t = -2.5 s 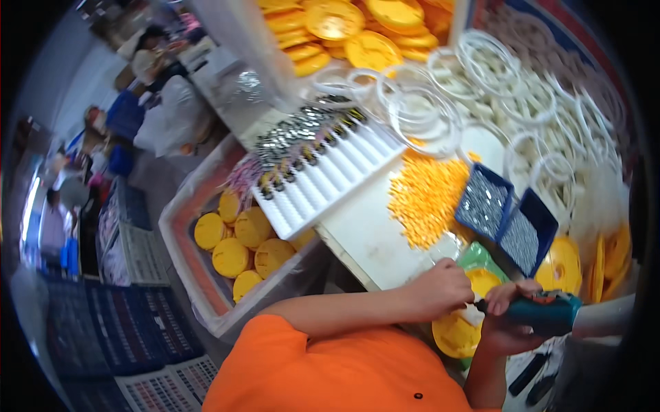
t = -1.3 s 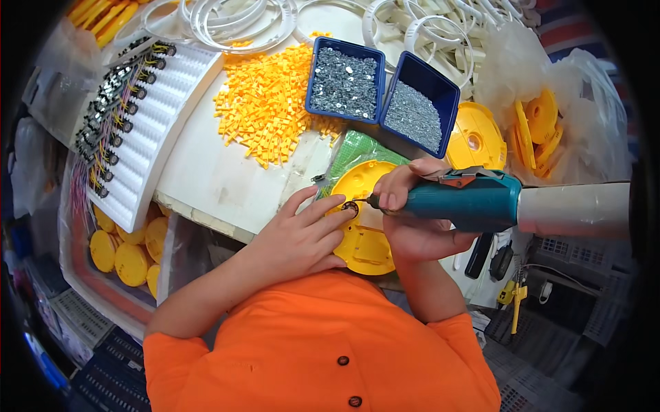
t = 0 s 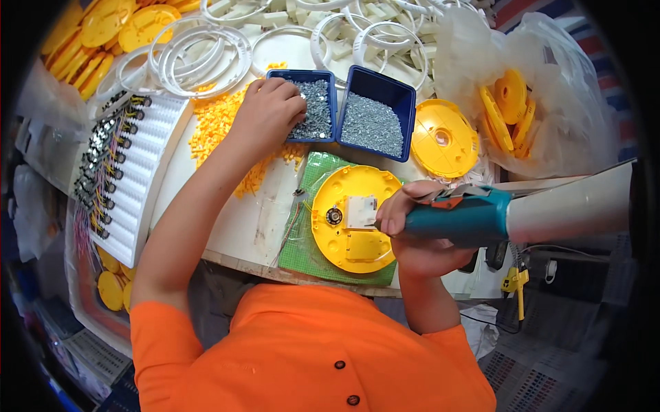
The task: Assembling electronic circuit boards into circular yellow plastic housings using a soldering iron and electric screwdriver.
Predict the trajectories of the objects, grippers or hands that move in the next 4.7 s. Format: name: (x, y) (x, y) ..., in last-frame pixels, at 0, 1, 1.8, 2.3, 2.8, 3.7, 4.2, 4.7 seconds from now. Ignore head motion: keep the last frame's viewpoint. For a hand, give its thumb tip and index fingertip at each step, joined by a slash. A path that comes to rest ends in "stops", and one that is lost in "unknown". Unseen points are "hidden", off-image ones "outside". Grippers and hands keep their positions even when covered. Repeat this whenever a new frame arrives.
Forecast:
teal electric screwdriver: (454, 218) (431, 231) (423, 224) (411, 232) (492, 178) (471, 128) stops
yellow soldering iron: (521, 283) (521, 283) (521, 283) (521, 283) (521, 283) (521, 283) (521, 283) (513, 312)
small green circuit board with wires: (299, 192) (299, 192) (299, 192) (299, 192) (299, 192) (299, 192) (289, 219) hidden
left hand: (301, 119)/(301, 111) (333, 242)/(333, 227) (332, 260)/(336, 213) (334, 259)/(338, 212) (294, 221)/(281, 205) (289, 218)/(299, 207) (284, 201)/(283, 199) (311, 236)/(314, 232)
right hand: (489, 236)/(413, 180) (453, 237)/(374, 196) (457, 241)/(378, 185) (439, 245)/(361, 207) (515, 224)/(458, 137) (444, 265)/(446, 253) (508, 292)/(506, 286) (511, 308)/(511, 307)

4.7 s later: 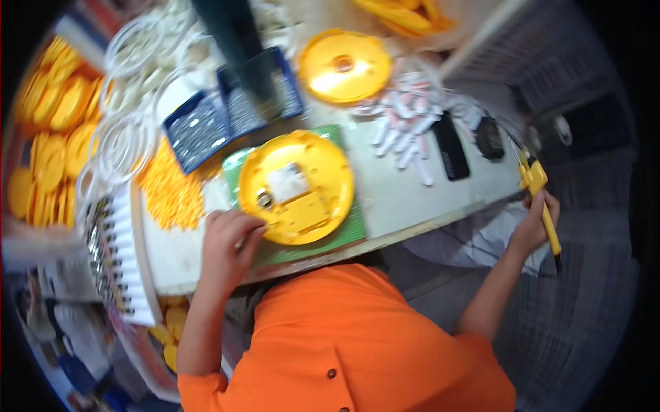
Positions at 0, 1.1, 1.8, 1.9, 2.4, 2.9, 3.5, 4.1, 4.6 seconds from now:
yellow soldering iron: (538, 191) (363, 231) (346, 242) (344, 243) (351, 240) (357, 235) (360, 233) (366, 228) (395, 229)
left hand: (257, 232)/(256, 227) (280, 222)/(274, 221) (280, 222)/(274, 221) (280, 222)/(274, 221) (280, 222)/(274, 221) (279, 221)/(273, 221) (271, 224)/(262, 219) (231, 234)/(236, 224) (184, 260)/(183, 258)
right hand: (533, 188)/(533, 186) (362, 246)/(373, 218) (350, 254)/(350, 235) (349, 256)/(348, 238) (357, 258)/(358, 228) (362, 253)/(368, 224) (363, 249)/(371, 219) (369, 245)/(377, 215) (395, 243)/(405, 215)

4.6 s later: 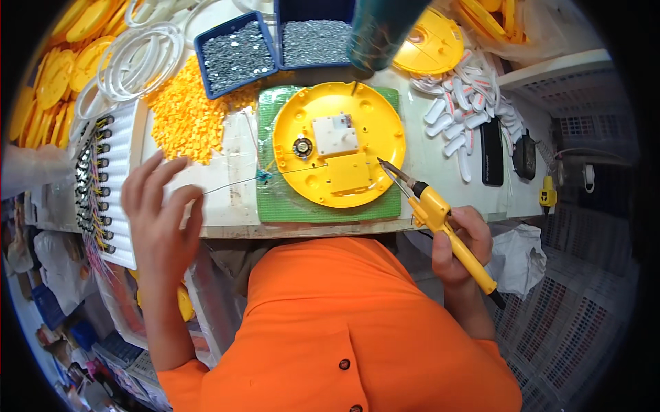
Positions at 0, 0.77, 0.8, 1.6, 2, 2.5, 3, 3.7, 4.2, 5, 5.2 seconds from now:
yellow soldering iron: (440, 220) (432, 235) (432, 236) (424, 236) (429, 237) (443, 230) (439, 160) (406, 138) (403, 158) (397, 172) (402, 169)
round yellow housing with white motor box and speaker: (339, 145) (339, 145) (339, 145) (339, 145) (339, 145) (339, 145) (335, 145) (329, 146) (323, 170) (327, 165) (329, 167)
small green circuit board with wires: (263, 177) (270, 183) (270, 183) (270, 183) (270, 183) (270, 183) (263, 180) (255, 177) (250, 199) hidden hidden
left hand: (188, 199)/(189, 197) (353, 191)/(355, 184) (352, 189)/(354, 182) (350, 184)/(350, 181) unknown
right hand: (434, 234)/(454, 209) (426, 249)/(446, 227) (425, 249)/(445, 227) (420, 248)/(439, 229) (424, 250)/(443, 225) (436, 245)/(466, 211) (422, 173)/(430, 139) (390, 158)/(393, 127) (387, 182)/(392, 153) (382, 187)/(388, 158) (382, 188)/(395, 158)

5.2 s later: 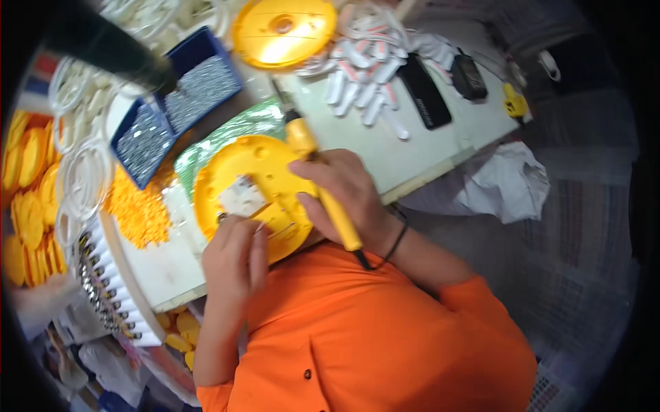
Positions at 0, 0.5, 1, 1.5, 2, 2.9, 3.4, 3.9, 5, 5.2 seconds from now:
yellow soldering iron: (315, 170) (295, 190) (344, 158) (333, 171) (331, 172) (332, 163) (323, 169) stops
left hand: (260, 233)/(261, 231) (276, 224)/(274, 219) (244, 198)/(237, 196) (247, 193)/(239, 194) (246, 192)/(238, 193) (247, 193)/(239, 194) (235, 185)/(230, 187) (230, 188)/(227, 184) (244, 187)/(237, 185) (244, 187)/(238, 186)
right hand: (308, 196)/(296, 167) (295, 211)/(286, 189) (361, 160)/(349, 136) (354, 173)/(340, 158) (351, 172)/(337, 159) (354, 166)/(340, 150) (349, 173)/(332, 155) stops

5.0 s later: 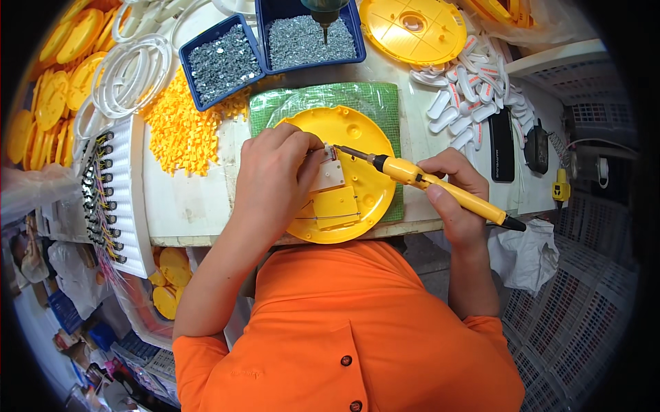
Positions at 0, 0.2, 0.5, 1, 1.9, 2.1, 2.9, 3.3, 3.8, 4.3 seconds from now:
yellow soldering iron: (421, 179) (420, 180) (418, 181) (421, 180) (427, 178) (427, 179) (537, 187) (572, 213) (573, 192) (573, 192)
left hand: (319, 156)/(313, 151) (318, 156)/(313, 153) (317, 156)/(312, 153) (317, 157)/(313, 152) (317, 157)/(312, 153) (319, 157)/(312, 153) (306, 155)/(300, 155) (298, 150)/(291, 151) (289, 145)/(283, 149) (281, 149)/(274, 153)
right hand: (430, 192)/(421, 167) (429, 192)/(422, 169) (427, 193)/(419, 170) (429, 192)/(423, 169) (433, 188)/(426, 166) (432, 188)/(425, 166) (536, 195)/(539, 170) (575, 213)/(576, 203) (547, 206)/(542, 198) (632, 182)/(630, 188)

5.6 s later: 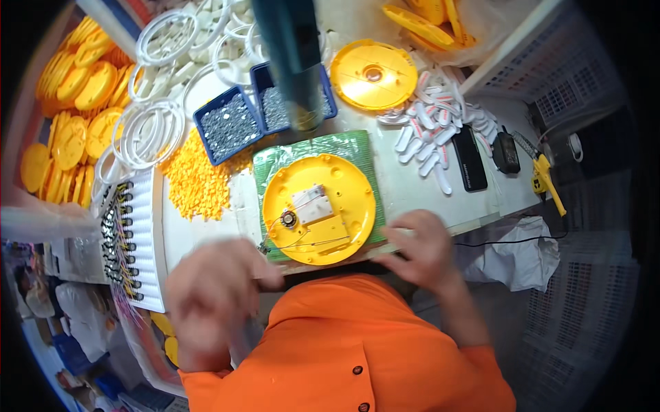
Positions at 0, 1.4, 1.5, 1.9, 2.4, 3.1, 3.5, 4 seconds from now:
round yellow housing with white motor box and speaker: (319, 209) (306, 193) (306, 194) (307, 197) stops
small green circuit board with wires: (264, 248) (208, 213) (209, 214) (211, 209) (213, 207) (206, 200) (203, 203) hidden
left hand: (235, 322)/(245, 311) (253, 174)/(253, 170) (253, 174)/(253, 170) (251, 172)/(249, 173) (253, 168)/(253, 168) (261, 228)/(265, 227) (263, 223)/(270, 225) (272, 232)/(267, 216)
right hand: (382, 253)/(393, 234) (274, 243)/(265, 230) (274, 243)/(265, 230) (277, 239)/(268, 225) (277, 237)/(270, 225) (277, 228)/(271, 212) (276, 229)/(270, 214) (283, 233)/(270, 211)

